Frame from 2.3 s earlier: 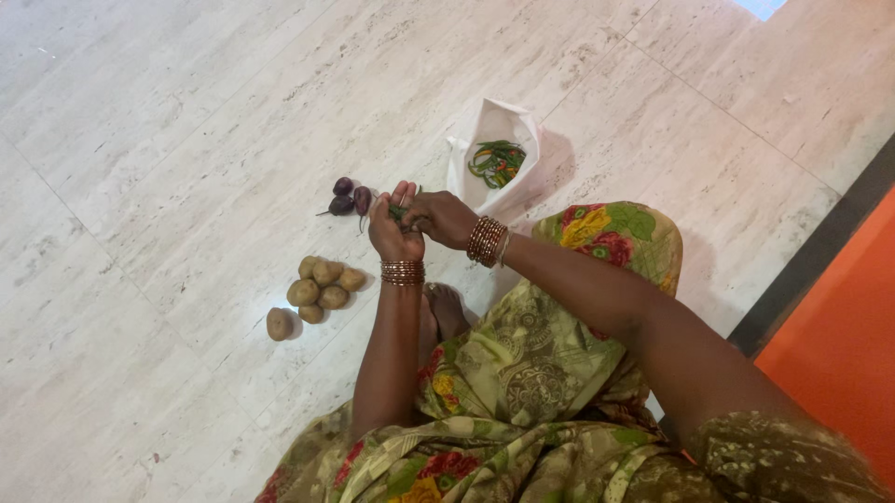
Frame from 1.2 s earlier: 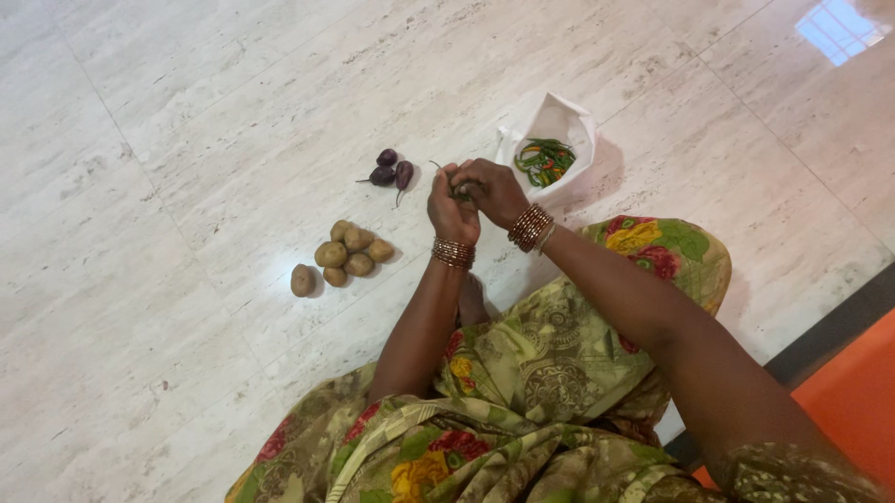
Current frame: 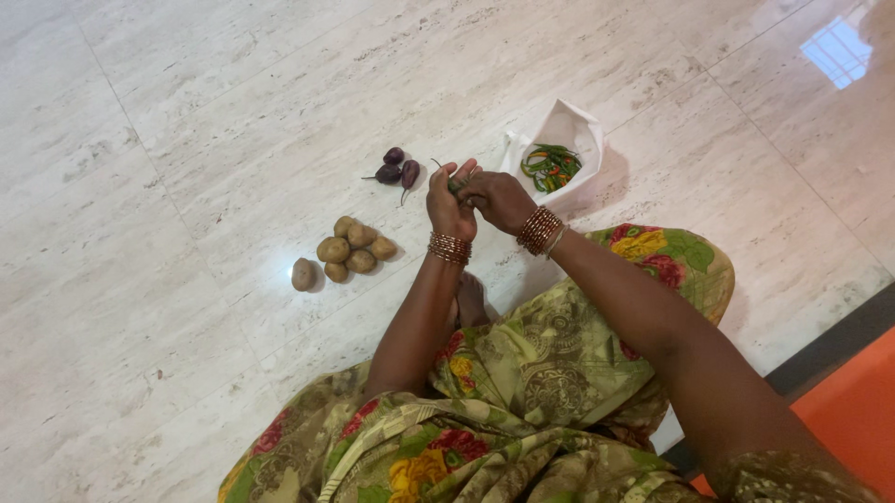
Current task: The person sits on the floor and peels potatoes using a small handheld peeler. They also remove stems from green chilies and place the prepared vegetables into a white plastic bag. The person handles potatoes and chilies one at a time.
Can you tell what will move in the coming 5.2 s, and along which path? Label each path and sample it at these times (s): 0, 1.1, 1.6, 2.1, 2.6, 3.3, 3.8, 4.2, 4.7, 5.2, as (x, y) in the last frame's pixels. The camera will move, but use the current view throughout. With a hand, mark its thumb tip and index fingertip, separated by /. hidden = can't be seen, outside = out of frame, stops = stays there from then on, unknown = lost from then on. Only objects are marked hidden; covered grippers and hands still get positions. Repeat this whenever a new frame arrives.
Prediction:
green checked cloth: (460, 186) (496, 164) (499, 193) (542, 158) (538, 167) (532, 182) (490, 162) (489, 170) stops
green chili: hidden hidden hidden hidden hidden (508, 160) (484, 155) stops
left hand: (441, 173)/(453, 168) (438, 158)/(448, 157) (454, 184)/(449, 180) (462, 205)/(462, 187) (460, 226)/(465, 195) (496, 169)/(506, 167) (487, 165)/(492, 153) (491, 174)/(490, 157) stops
right hand: (469, 197)/(461, 196) (497, 168)/(494, 167) (487, 185)/(494, 182) (550, 152)/(545, 149) (520, 160)/(526, 151) (512, 167)/(521, 168) (494, 160)/(485, 153) (495, 167)/(487, 163) (491, 163)/(492, 163) (486, 166)/(487, 165)

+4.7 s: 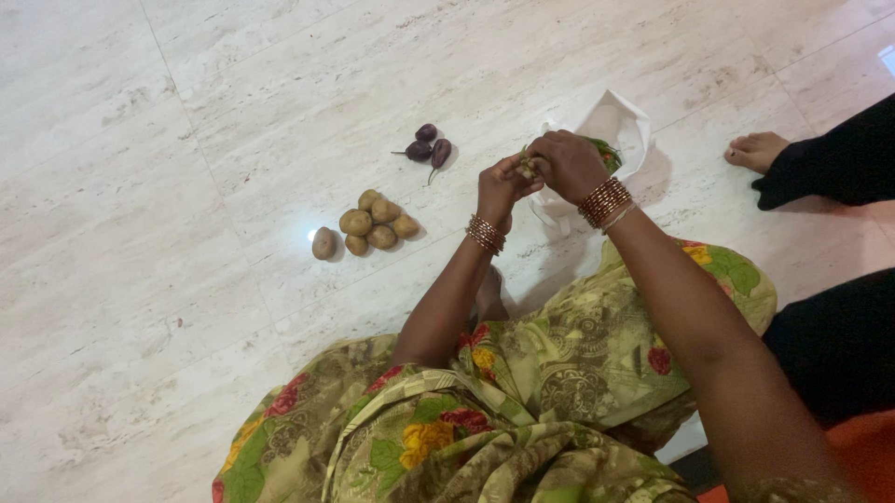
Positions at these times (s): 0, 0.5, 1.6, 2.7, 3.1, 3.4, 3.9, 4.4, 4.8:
green checked cloth: (533, 165) (529, 166) (543, 161) (535, 160) (552, 155) (573, 138) (573, 147) (573, 156) (573, 162)
green chili: (524, 155) (521, 153) (524, 149) (496, 139) (500, 173) (496, 163) (501, 178) hidden hidden
left hand: (530, 171)/(533, 155) (527, 170)/(531, 154) (531, 167)/(527, 151) (499, 151)/(500, 145) (491, 185)/(495, 176) (492, 195)/(503, 164) (500, 187)/(499, 161) (513, 161)/(512, 143) (512, 155)/(513, 139)
right hand: (532, 158)/(533, 157) (527, 160)/(528, 159) (530, 154)/(531, 154) (534, 145)/(533, 146) (552, 141)/(552, 141) (574, 145)/(575, 136) (568, 168)/(570, 158) (569, 160)/(570, 155) (579, 161)/(577, 153)

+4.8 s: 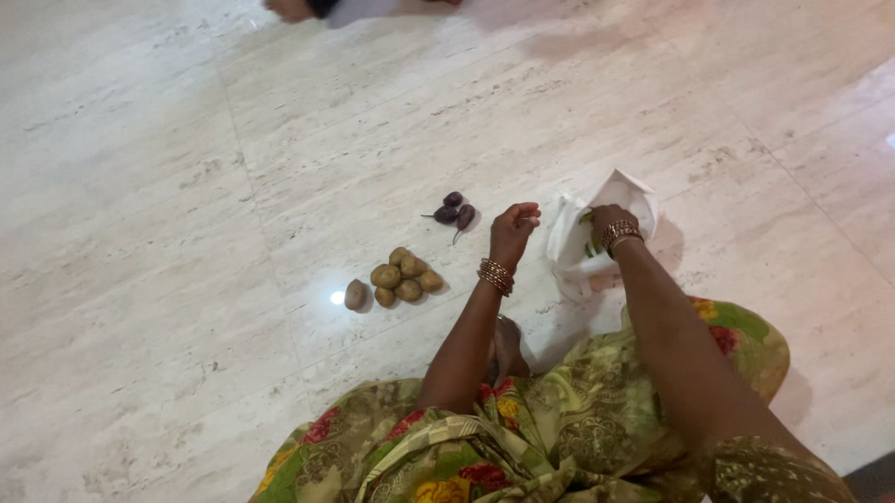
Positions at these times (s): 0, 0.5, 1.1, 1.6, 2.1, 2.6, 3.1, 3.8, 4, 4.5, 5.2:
green checked cloth: (592, 231) (652, 186) (593, 243) (550, 233) (566, 230) (567, 228) (572, 225) (573, 224) (560, 234) (561, 236) (560, 214)
green chili: hidden (651, 180) (582, 218) (543, 211) (552, 220) (554, 218) (560, 219) (559, 217) (549, 213) (550, 214) (536, 209)
left hand: (534, 220)/(536, 207) (580, 193)/(582, 183) (571, 219)/(578, 218) (541, 224)/(552, 214) (551, 227)/(562, 215) (552, 226)/(560, 214) (555, 229)/(563, 216) (554, 229)/(560, 213) (547, 223)/(553, 208) (548, 226)/(551, 214) (545, 215)/(539, 214)
right hand: (597, 230)/(595, 223) (645, 189)/(648, 185) (582, 226)/(579, 226) (551, 227)/(540, 221) (566, 218)/(556, 209) (566, 214)/(560, 209) (566, 212)/(564, 208) (567, 208)/(566, 203) (557, 222)/(553, 214) (554, 218)/(558, 211) (566, 202)/(571, 198)

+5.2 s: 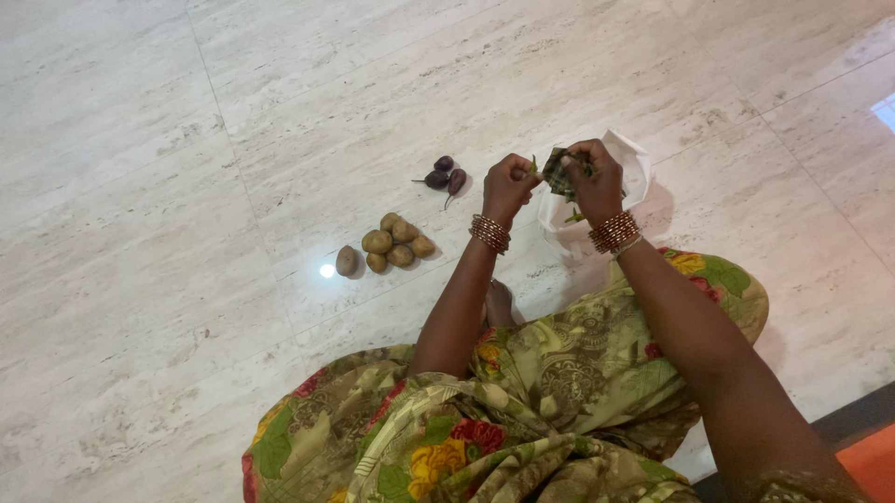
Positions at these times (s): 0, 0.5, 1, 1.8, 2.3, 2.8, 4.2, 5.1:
green checked cloth: (558, 172) (554, 182) (564, 198) (561, 200) (561, 201) (559, 202) (567, 192) (558, 204)
green chili: (533, 168) (539, 163) (547, 164) (538, 160) (539, 160) (538, 163) (552, 174) (542, 170)
right hand: (565, 159)/(570, 154) (542, 179)/(537, 165) (552, 170)/(553, 164) (551, 176)/(549, 169) (552, 174)/(549, 167) (550, 176)/(548, 171) (560, 166)/(560, 162) (549, 177)/(550, 172)

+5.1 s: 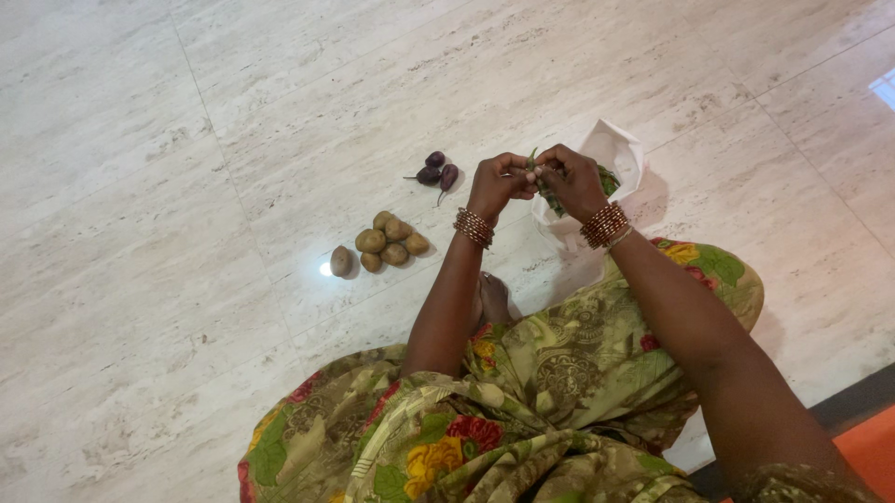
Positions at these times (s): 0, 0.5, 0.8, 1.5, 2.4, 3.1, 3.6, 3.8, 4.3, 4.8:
green checked cloth: (550, 196) (548, 195) (554, 185) (564, 165) (564, 184) (559, 202) (578, 192) (576, 204) (576, 204) (556, 211)
green chili: (531, 162) (530, 161) (537, 168) (489, 191) hidden hidden hidden hidden hidden hidden
dark green chili: hidden hidden hidden hidden hidden hidden (573, 170) (596, 154) (540, 182) (529, 194)
left hand: (532, 173)/(533, 166) (532, 172)/(532, 164) (535, 178)/(535, 171) (487, 196)/(484, 193) (513, 173)/(511, 163) (515, 173)/(516, 169) (515, 167)/(517, 160) (517, 162)/(518, 156) (535, 179)/(535, 179) (519, 188)/(516, 184)
right hand: (539, 169)/(540, 164) (540, 170)/(540, 164) (545, 162)/(545, 157) (562, 146)/(565, 141) (564, 173)/(568, 172) (564, 193)/(562, 180) (584, 164)/(589, 161) (608, 159)/(611, 154) (554, 184)/(554, 181) (562, 216)/(567, 204)

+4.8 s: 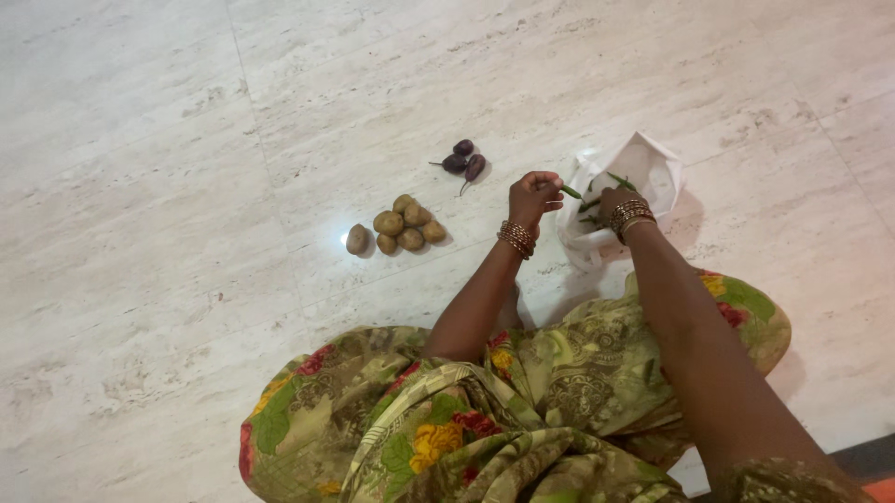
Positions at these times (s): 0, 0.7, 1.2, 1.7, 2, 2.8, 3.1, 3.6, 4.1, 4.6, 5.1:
green checked cloth: (594, 211) (541, 177) (617, 203) (603, 201) stops
dark green chili: (569, 191) (536, 165) (507, 185) (492, 188) stops
left hand: (560, 183)/(557, 180) (540, 169)/(541, 164) (507, 182)/(503, 167) (519, 116)/(521, 102) (550, 162)/(552, 152) (487, 432)/(483, 392) (450, 391)/(453, 366) (468, 369)/(471, 356) (464, 369)/(469, 348) (489, 448)/(476, 430) (499, 427)/(509, 383)
right hand: (600, 216)/(607, 204) (550, 171)/(548, 164) (614, 179)/(620, 183) (527, 265)/(518, 264) (500, 502)/(474, 502) (505, 452)/(474, 396) (504, 429)/(463, 408) (493, 419)/(470, 413) (490, 426)/(480, 423) (567, 380)/(553, 375) (568, 368)/(552, 360)

